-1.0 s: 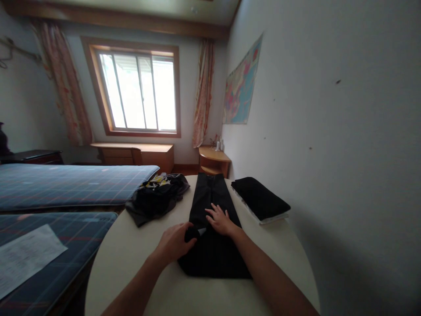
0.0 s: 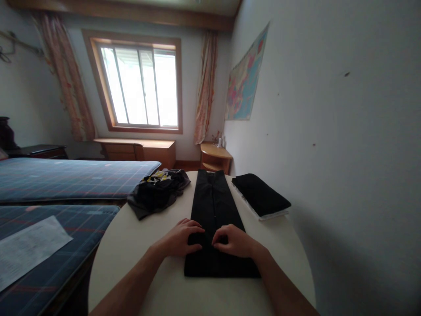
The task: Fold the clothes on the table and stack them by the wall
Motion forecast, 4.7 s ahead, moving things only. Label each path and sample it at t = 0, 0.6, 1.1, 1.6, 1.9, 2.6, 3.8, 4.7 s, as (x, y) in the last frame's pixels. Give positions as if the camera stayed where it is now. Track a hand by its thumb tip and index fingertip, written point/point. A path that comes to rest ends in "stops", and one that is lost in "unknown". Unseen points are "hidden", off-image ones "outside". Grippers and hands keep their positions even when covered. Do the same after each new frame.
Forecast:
plain black garment: (216, 216) (215, 218) (213, 210) (213, 209) (213, 209) (213, 209) (213, 204) (212, 226)
left hand: (200, 249)/(206, 232) (205, 249)/(209, 227) (201, 243)/(205, 229) (206, 260)/(210, 254) (208, 249)/(213, 251) (204, 261)/(206, 253) (196, 236)/(200, 231) (192, 240)/(194, 239)
right hand: (216, 246)/(211, 246) (213, 246)/(211, 223) (213, 237)/(212, 221) (218, 262)/(219, 249) (221, 258)/(223, 255) (217, 266)/(214, 257) (216, 237)/(212, 235) (246, 255)/(245, 258)

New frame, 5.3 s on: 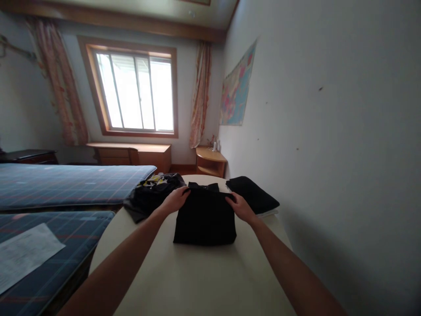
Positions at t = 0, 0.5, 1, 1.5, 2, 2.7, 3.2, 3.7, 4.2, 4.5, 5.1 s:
plain black garment: (205, 215) (203, 217) (207, 249) (207, 261) (207, 261) (208, 263) (211, 258) (208, 248) (207, 247) (207, 252) (207, 252)
left hand: (190, 192)/(192, 192) (185, 205)/(186, 205) (187, 244)/(180, 257) (189, 256)/(189, 244) (190, 253)/(191, 247) (190, 260)/(191, 256) (195, 215)/(195, 215) (194, 208)/(195, 207) (195, 205)/(195, 200) (202, 215)/(201, 206) (199, 217)/(200, 209)
right hand: (225, 197)/(224, 197) (218, 221)/(216, 220) (227, 273)/(227, 272) (217, 251)/(219, 240) (217, 254)/(212, 239) (227, 263)/(223, 254) (227, 216)/(221, 214) (218, 207)/(214, 204) (215, 208)/(213, 205) (205, 222)/(208, 209) (186, 275)/(187, 240)

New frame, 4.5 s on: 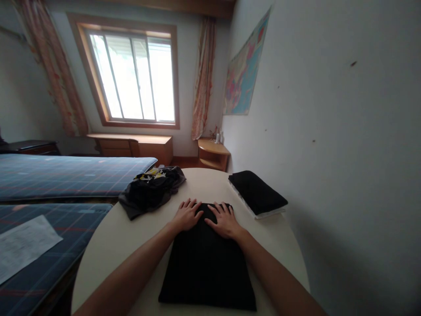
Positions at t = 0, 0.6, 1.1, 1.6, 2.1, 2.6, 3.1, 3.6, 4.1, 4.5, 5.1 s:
plain black garment: (207, 254) (207, 254) (207, 254) (207, 254) (206, 258) (207, 248) (206, 230) (210, 248) (216, 256) (213, 258) (216, 259)
left hand: (202, 213)/(201, 203) (198, 214)/(200, 205) (199, 214)/(200, 205) (204, 215)/(201, 205) (187, 211)/(189, 204) (186, 202)/(189, 197) (189, 190)/(188, 185) (185, 226)/(184, 219) (187, 267)/(188, 260) (193, 259)/(194, 254) (179, 236)/(185, 233)
right hand: (205, 220)/(208, 206) (181, 286)/(184, 242) outside/(161, 304) (209, 268)/(201, 250) (228, 213)/(225, 208) (226, 203)/(226, 199) (229, 195)/(231, 192) (244, 237)/(246, 228) (254, 261)/(250, 251) (223, 281)/(217, 242) (205, 263)/(195, 253)

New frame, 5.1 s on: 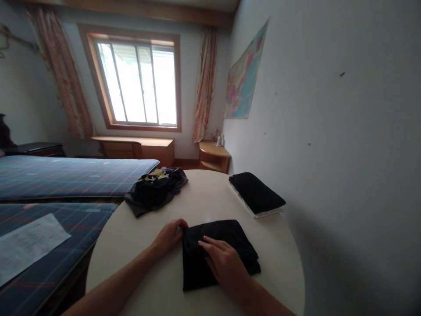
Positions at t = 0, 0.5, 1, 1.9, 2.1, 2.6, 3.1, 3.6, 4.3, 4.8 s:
plain black garment: (217, 251) (216, 248) (214, 245) (212, 254) (211, 255) (215, 255) (235, 218) (254, 187) (256, 190) (256, 191)
left hand: (182, 232)/(188, 230) (178, 231)/(187, 229) (206, 229)/(210, 217) (210, 231)/(213, 222) (203, 228)/(201, 228) (206, 223)/(205, 221) (199, 219)/(197, 211) (199, 221)/(197, 212) (199, 221)/(198, 212) (166, 200)/(166, 193)
right hand: (207, 255)/(198, 246) (199, 269)/(195, 265) (215, 257)/(206, 246) (215, 238)/(217, 223) (214, 244)/(218, 225) (211, 238)/(213, 229) (229, 198)/(231, 193) (251, 170)/(256, 167) (239, 185)/(243, 181) (219, 214)/(220, 207)

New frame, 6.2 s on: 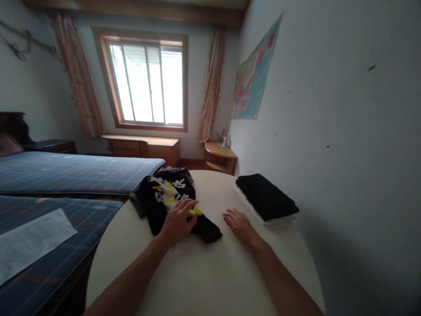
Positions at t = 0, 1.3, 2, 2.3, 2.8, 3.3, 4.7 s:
black T-shirt with white and yellow print: (174, 203) (189, 218) (203, 266) (210, 269) (201, 248) (206, 263) (200, 228)
left hand: (196, 215)/(198, 205) (197, 238)/(199, 216) (193, 287)/(195, 280) (195, 240)/(198, 234) (191, 240)/(190, 222) (184, 206)/(182, 207) (175, 210)/(167, 203)
right hand: (224, 218)/(222, 216) (215, 230)/(212, 223) outside/(237, 302) (241, 246)/(236, 240) (222, 260)/(223, 233) (251, 214)/(242, 207) (246, 244)/(239, 240)

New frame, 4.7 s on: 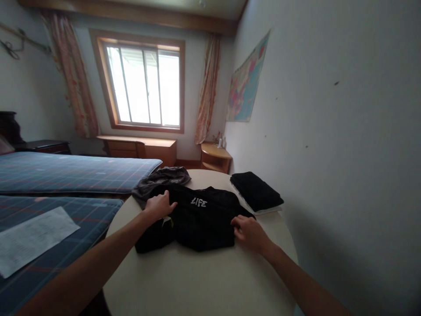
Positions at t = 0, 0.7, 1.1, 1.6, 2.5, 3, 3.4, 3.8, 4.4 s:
black T-shirt with white and yellow print: (199, 218) (199, 214) (200, 212) (204, 207) (209, 205) (210, 211) (211, 209) (210, 224) (210, 232)
left hand: (176, 203)/(168, 197) (174, 191)/(174, 187) (170, 196)/(175, 184) (173, 192)/(171, 183) (169, 193)/(171, 191) (178, 210)/(172, 201) (167, 204)/(166, 201) (171, 217)/(168, 211) (179, 243)/(179, 236)
right hand: (238, 229)/(232, 227) (236, 242)/(236, 238) (234, 232)/(234, 232) (242, 200)/(242, 198) (250, 199)/(250, 192) (245, 220)/(248, 212) (256, 211)/(255, 213) (256, 226)/(255, 219) (239, 249)/(239, 245)

